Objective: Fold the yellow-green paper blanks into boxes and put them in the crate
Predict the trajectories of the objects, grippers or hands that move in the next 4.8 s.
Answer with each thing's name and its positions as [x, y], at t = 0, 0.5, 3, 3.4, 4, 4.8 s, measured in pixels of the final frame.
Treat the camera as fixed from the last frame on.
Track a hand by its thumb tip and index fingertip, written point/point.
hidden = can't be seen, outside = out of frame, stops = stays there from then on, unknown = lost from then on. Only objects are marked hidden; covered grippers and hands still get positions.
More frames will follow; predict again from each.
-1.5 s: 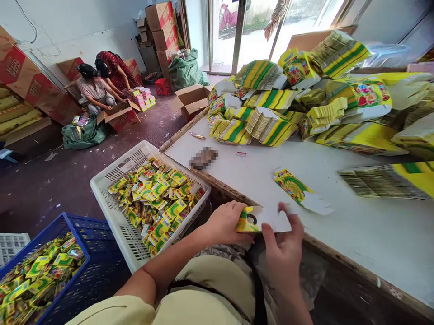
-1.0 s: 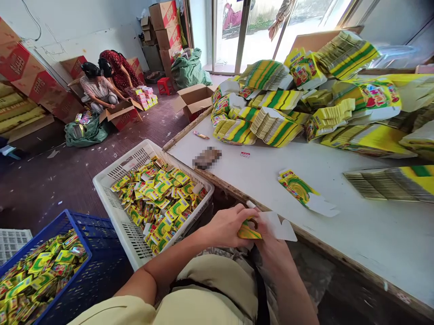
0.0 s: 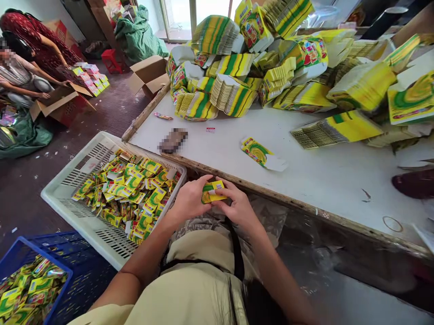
yellow-green paper box blank: [214, 191] [207, 188] [184, 171] [193, 166] [204, 191] [200, 184]
left hand: [210, 202]/[212, 178] [204, 196]/[204, 175] unknown
right hand: [214, 201]/[211, 192] [210, 195]/[213, 172] [188, 187]/[193, 177] [211, 175]/[209, 172] [202, 182]/[199, 172] [205, 188]/[199, 175]

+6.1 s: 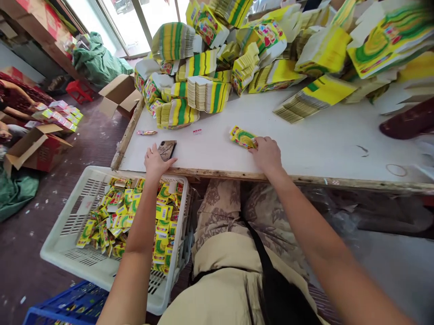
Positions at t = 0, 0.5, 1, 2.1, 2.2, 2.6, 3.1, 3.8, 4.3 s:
black smartphone: [165, 151] [156, 146] [156, 147] [157, 148] [157, 148] [156, 147] [146, 148] [119, 154] [126, 156]
left hand: [175, 159]/[155, 145] [156, 147]/[160, 148] [149, 147]/[161, 147] [149, 146]/[160, 146] [150, 146]/[161, 146] [152, 144]/[160, 146] [140, 144]/[149, 144] [108, 151]/[122, 150] [113, 160]/[128, 154]

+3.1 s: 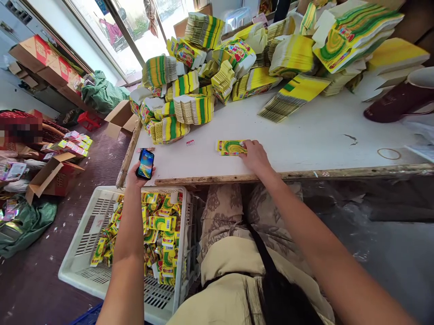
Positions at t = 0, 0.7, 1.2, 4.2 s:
black smartphone: [145, 164] [123, 173] [129, 174] [129, 183]
left hand: [139, 162]/[148, 160] [113, 172]/[125, 169] [118, 179]/[131, 172] [117, 191]/[122, 190]

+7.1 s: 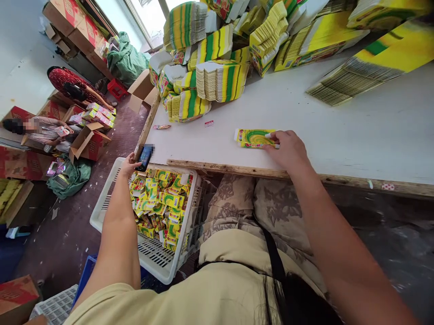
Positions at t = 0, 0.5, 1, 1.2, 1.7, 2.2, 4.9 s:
left hand: [143, 164]/[136, 153] [144, 152]/[140, 153] [138, 153]/[139, 154] [136, 153]/[137, 154] [137, 154]/[137, 155] [141, 165]/[138, 156] unknown

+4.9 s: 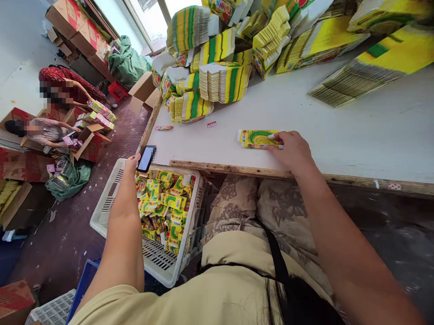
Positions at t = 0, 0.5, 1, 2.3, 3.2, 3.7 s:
yellow-green paper box blank: [262, 139] [262, 139] [261, 140] [290, 147] [300, 176] [283, 176]
right hand: [266, 145]/[267, 139] [265, 144]/[267, 139] [266, 147]/[268, 138] [299, 167]/[298, 164] [328, 163]/[309, 147] [290, 186]/[279, 161]

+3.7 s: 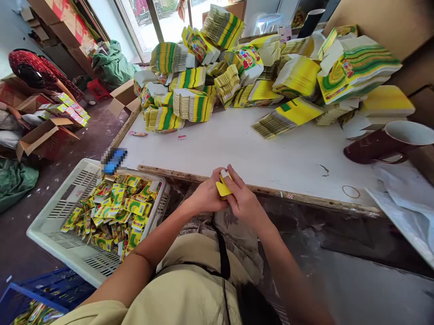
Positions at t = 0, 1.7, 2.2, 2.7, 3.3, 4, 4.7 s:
right hand: [225, 192]/[221, 173] [232, 176]/[233, 168] [233, 175]/[234, 169] [233, 175]/[232, 170] [239, 168]/[240, 160] [262, 145]/[272, 132] [252, 158]/[259, 150]

